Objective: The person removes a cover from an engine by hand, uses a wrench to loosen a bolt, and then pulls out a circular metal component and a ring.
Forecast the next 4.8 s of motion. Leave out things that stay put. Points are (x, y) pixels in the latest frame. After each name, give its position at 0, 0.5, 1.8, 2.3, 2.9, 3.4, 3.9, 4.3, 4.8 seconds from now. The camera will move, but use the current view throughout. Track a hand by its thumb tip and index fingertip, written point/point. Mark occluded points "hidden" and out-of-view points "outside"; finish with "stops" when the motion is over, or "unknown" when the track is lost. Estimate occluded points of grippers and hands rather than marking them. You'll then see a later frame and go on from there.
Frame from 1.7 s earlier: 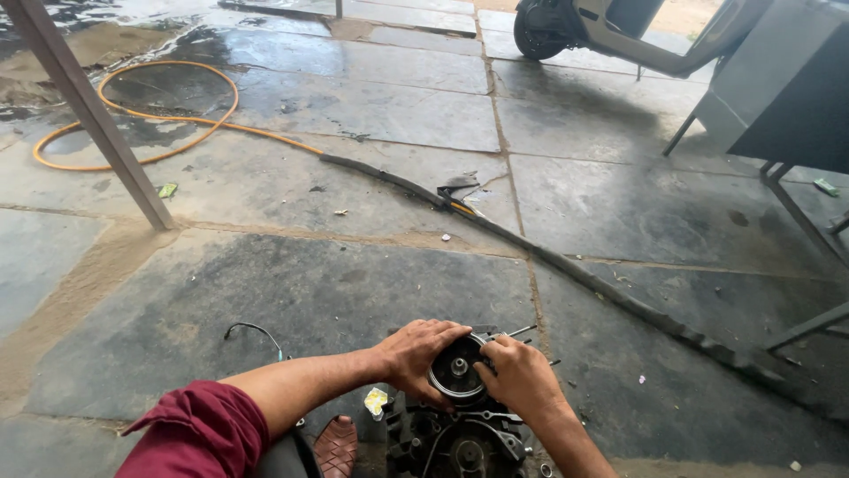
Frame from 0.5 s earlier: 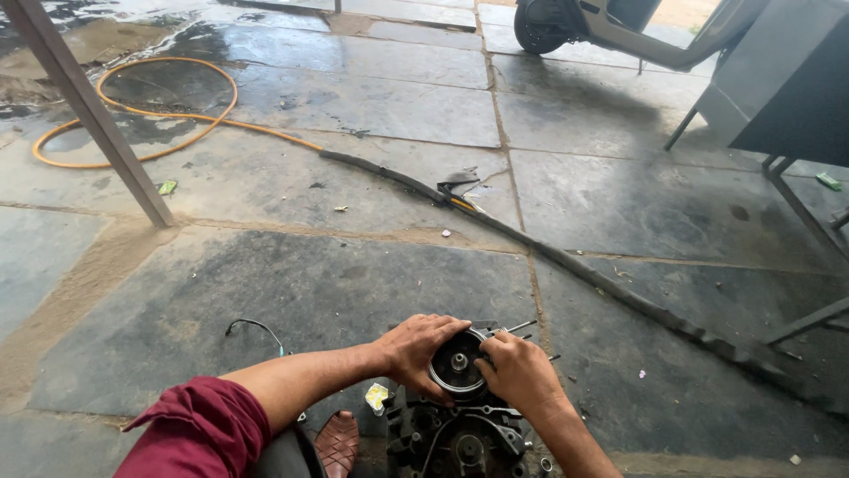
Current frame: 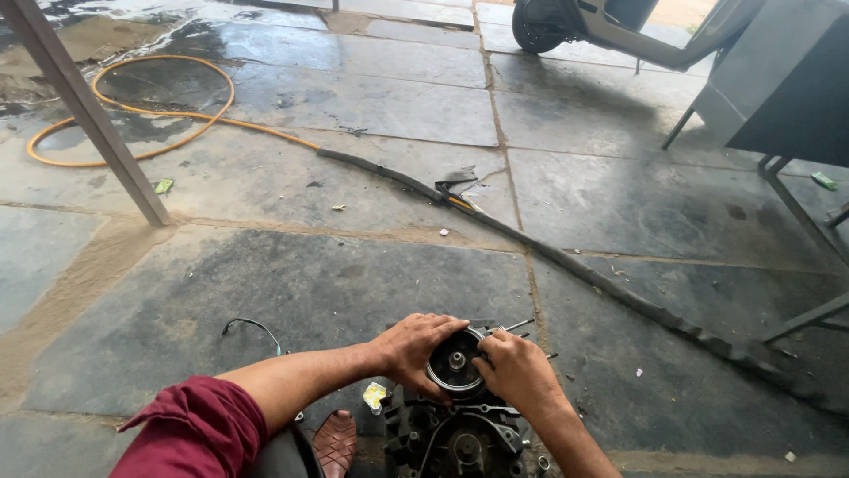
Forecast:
round metal flywheel rotor: (456, 361) (457, 360) (457, 364) (456, 366) (460, 335) (458, 345) (465, 345) stops
left hand: (444, 404)/(465, 319) (446, 401)/(462, 321) (444, 396)/(468, 321) (454, 406)/(455, 332) (462, 374)/(437, 301) (463, 383)/(430, 305) (465, 384)/(444, 300) (465, 384)/(449, 298) (475, 389)/(449, 300)
right hand: (476, 362)/(484, 353) (484, 352)/(487, 342) (478, 349)/(495, 358) (469, 339)/(478, 342) (480, 342)/(495, 356) (491, 321)/(498, 331) (491, 348)/(502, 343) (503, 336)/(509, 332) (491, 353)/(500, 360)

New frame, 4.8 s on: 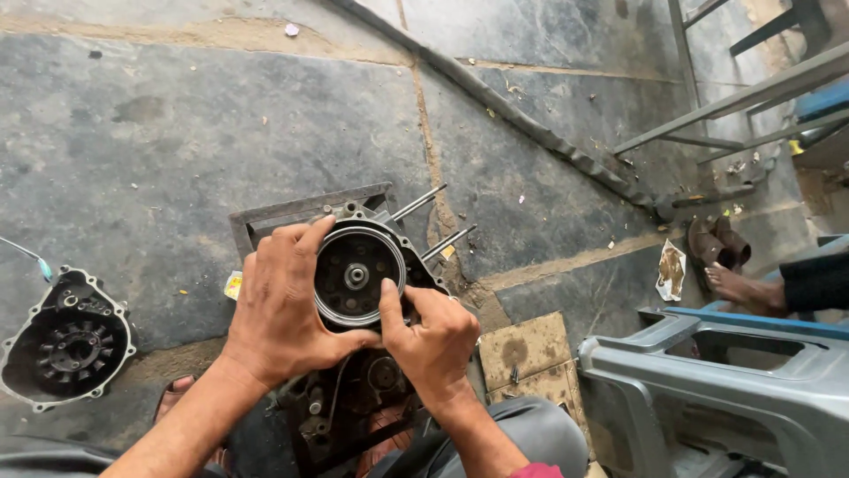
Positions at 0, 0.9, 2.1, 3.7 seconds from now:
round metal flywheel rotor: (357, 275) (358, 275) (346, 285) (351, 252)
left hand: (375, 337)/(324, 211) (368, 343)/(312, 192) (348, 344)/(311, 212) (362, 318)/(362, 228)
right hand: (393, 281)/(405, 285) (385, 285)/(408, 315) (439, 273)/(440, 271) (490, 382)/(498, 384)

